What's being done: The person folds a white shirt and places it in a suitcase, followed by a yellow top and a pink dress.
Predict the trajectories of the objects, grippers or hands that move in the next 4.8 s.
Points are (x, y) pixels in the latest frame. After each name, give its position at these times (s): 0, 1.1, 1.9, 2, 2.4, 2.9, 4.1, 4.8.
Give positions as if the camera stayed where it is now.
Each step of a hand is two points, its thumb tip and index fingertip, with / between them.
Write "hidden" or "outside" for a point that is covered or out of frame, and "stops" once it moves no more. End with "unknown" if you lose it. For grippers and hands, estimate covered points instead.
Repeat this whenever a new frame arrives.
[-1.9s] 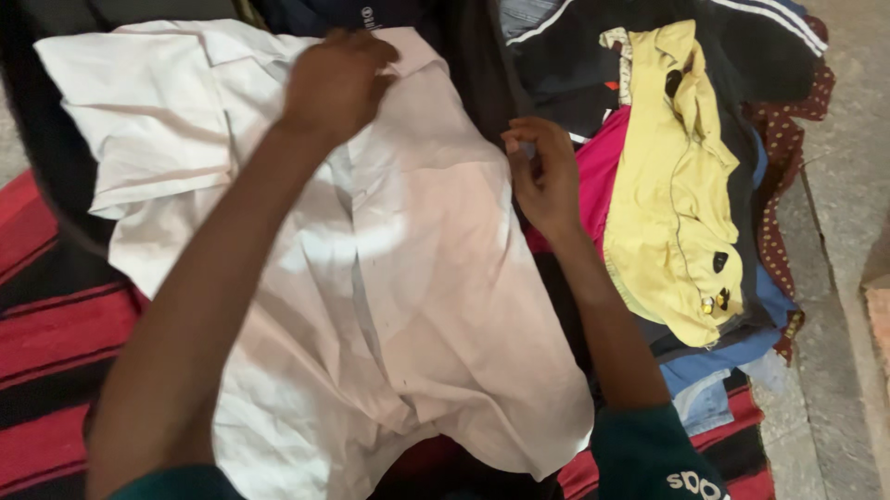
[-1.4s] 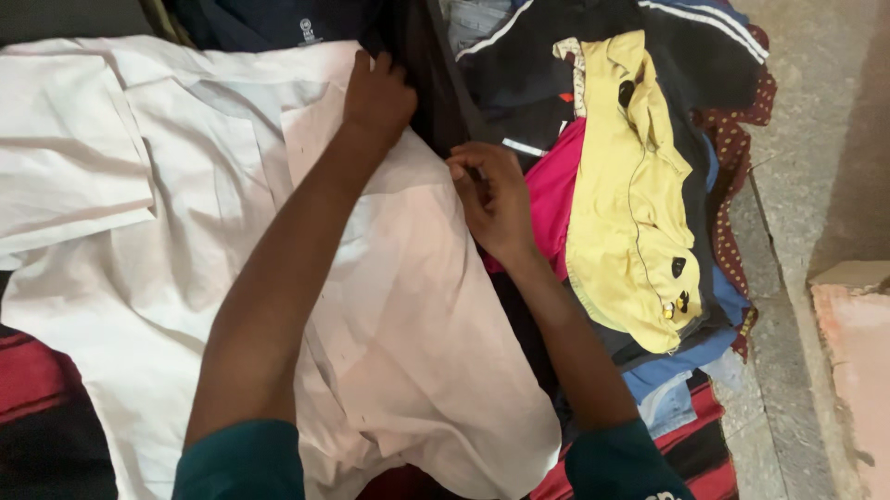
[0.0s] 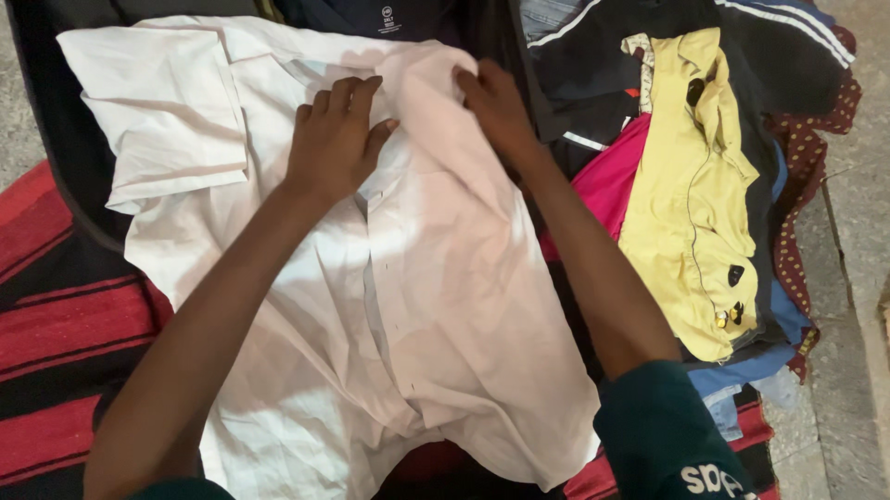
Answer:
left hand: (392, 126)/(375, 81) (406, 164)/(409, 96) (401, 142)/(396, 121) (409, 148)/(391, 115) (405, 121)/(376, 97) (401, 91)/(384, 77) (301, 74)/(313, 63) (319, 80)/(314, 60)
right hand: (454, 74)/(465, 85) (429, 139)/(435, 98) (450, 116)/(449, 78) (443, 130)/(433, 92) (432, 194)/(410, 172) (443, 168)/(434, 152) (436, 166)/(436, 151) (481, 114)/(476, 114)

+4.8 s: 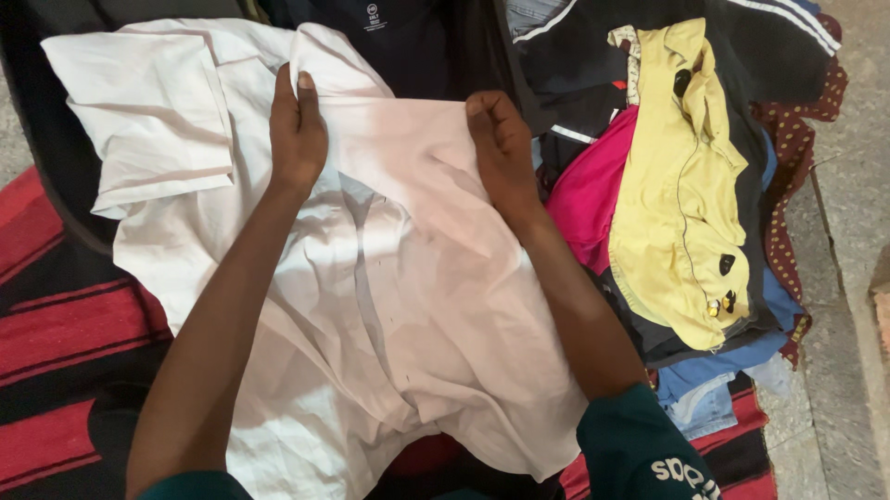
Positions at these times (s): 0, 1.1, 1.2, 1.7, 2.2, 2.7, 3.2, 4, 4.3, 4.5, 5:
white button-up shirt: (359, 257) (355, 249) (354, 249) (361, 249) (363, 248) (358, 247) (356, 244) (360, 254) (355, 300) (350, 302) (362, 272)
left hand: (305, 79)/(299, 59) (327, 62)/(304, 28) (317, 57)/(294, 25) (339, 92)/(328, 76) (340, 101)/(330, 100) (337, 98)/(325, 96) (290, 120)/(275, 87) (278, 388)/(264, 374) (239, 442)/(212, 434) (233, 451)/(191, 449) (266, 464)/(204, 457)
right hand: (469, 112)/(464, 112) (499, 145)/(541, 98) (500, 159)/(531, 111) (593, 91)/(611, 76) (575, 102)/(537, 153) (588, 94)/(580, 119) (629, 103)/(647, 96) (622, 101)/(611, 93) (576, 78)/(562, 78) (403, 118)/(410, 81) (282, 378)/(262, 345)

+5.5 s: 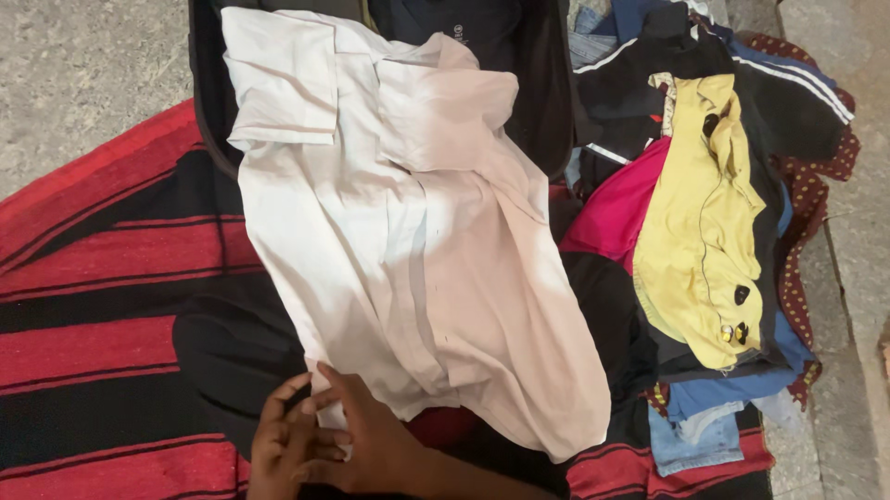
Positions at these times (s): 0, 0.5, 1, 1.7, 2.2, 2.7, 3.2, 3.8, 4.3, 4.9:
white button-up shirt: (414, 239) (413, 237) (406, 233) (441, 221) (454, 224) (460, 225) (442, 215) (410, 208) (409, 212) (409, 240)
left hand: (306, 405)/(303, 373) (235, 190)/(230, 187) (253, 83)/(220, 62) (389, 36)/(395, 30) (476, 108)/(513, 84) (477, 137)/(487, 139) (424, 73)/(422, 74) (352, 207)/(353, 202) (408, 376)/(380, 349) (366, 423)/(349, 391)
right hand: (304, 480)/(328, 363) (334, 414)/(330, 377) (354, 418)/(345, 386) (457, 402)/(460, 388) (493, 420)/(507, 393) (570, 393)/(590, 387) (506, 435)/(505, 420) (460, 394)/(472, 359) (464, 374)/(492, 345) (481, 398)/(496, 387)

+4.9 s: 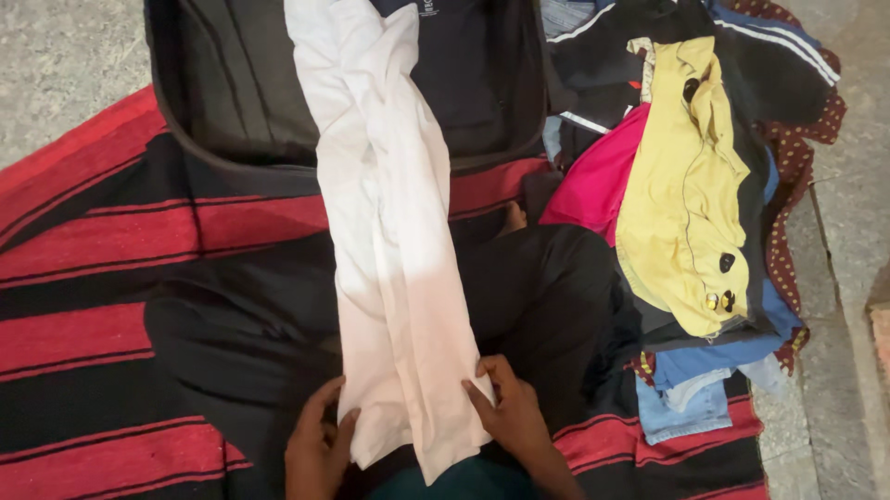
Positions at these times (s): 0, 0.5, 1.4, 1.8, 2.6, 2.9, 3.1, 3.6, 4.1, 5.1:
white button-up shirt: (389, 229) (386, 233) (384, 140) (378, 143) (391, 232) (391, 246) (394, 238) (401, 139) (387, 107) (408, 51)
left hand: (354, 413)/(335, 382) (329, 443)/(352, 422) (298, 122)/(286, 128) (336, 224)/(297, 216) (365, 374)/(349, 322) (344, 382)/(359, 337) (347, 347)/(340, 325) (309, 110)/(309, 102) (340, 109)/(311, 80) (372, 26)/outside
right hand: (467, 384)/(482, 373) (494, 409)/(470, 395) (449, 143)/(456, 128) (458, 213)/(486, 191) (473, 344)/(452, 311) (478, 361)/(446, 312) (462, 329)/(454, 297) (492, 126)/(477, 111) (458, 92)/(452, 56) (449, 63)/(450, 32)

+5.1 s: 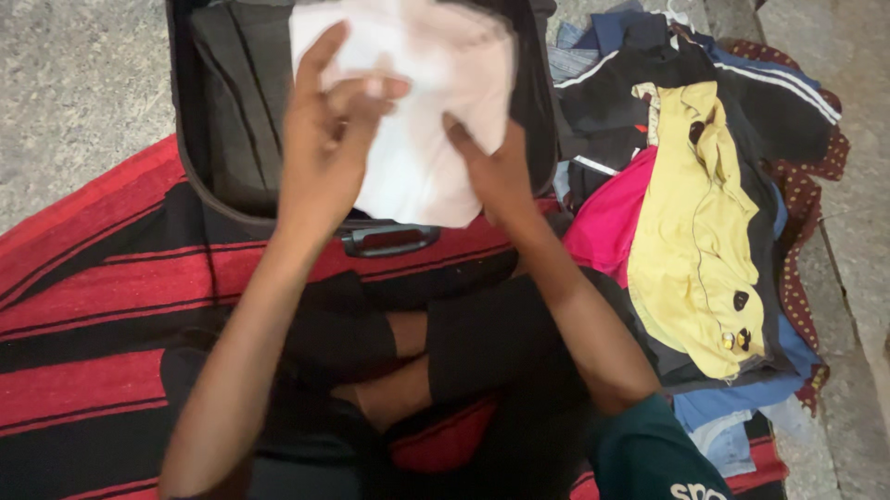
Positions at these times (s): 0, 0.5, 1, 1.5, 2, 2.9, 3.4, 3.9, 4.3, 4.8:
white button-up shirt: (410, 114) (441, 236) (439, 244) (456, 135) (442, 83) (447, 74) (444, 75) (445, 79) (467, 73) (467, 73)
left hand: (377, 101)/(351, 51) (383, 289)/(387, 270) (397, 275)/(397, 260) (401, 174)/(394, 148) (398, 136)/(374, 105) (446, 116)/(429, 76) (443, 119)/(426, 80) (442, 113)/(425, 72) (438, 167)/(422, 128) (412, 227)/(395, 185)
right hand: (449, 125)/(450, 96) (476, 254)/(449, 240) (516, 265)/(497, 249) (502, 171)/(508, 142) (490, 150)/(516, 103) (450, 122)/(464, 81) (450, 126)/(462, 86) (449, 119)/(462, 80) (460, 168)/(469, 128) (482, 219)/(484, 182)

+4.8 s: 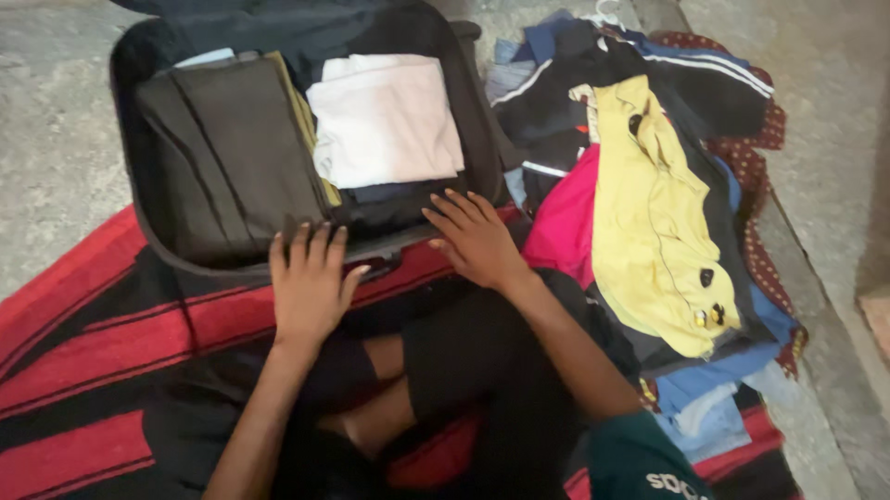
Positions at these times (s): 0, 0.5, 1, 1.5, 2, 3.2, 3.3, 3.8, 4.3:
yellow top: (655, 218) (655, 218) (650, 199) (655, 198) (566, 272) (431, 400) (428, 402) (417, 412) (388, 405)
left hand: (362, 268)/(336, 228) (346, 287)/(312, 248) (345, 285)/(311, 247) (347, 284)/(310, 248) (390, 311)/(389, 285) (371, 355)/(365, 311) (373, 359)/(368, 311) (339, 412)/(375, 345) (257, 407)/(257, 382)
right hand: (432, 245)/(427, 209) (493, 265)/(489, 253) (596, 270)/(610, 265) (636, 272)/(626, 267) (522, 339)/(508, 339) (440, 365)/(438, 358) (442, 347)/(443, 335) (435, 347)/(425, 337) (479, 391)/(478, 384)

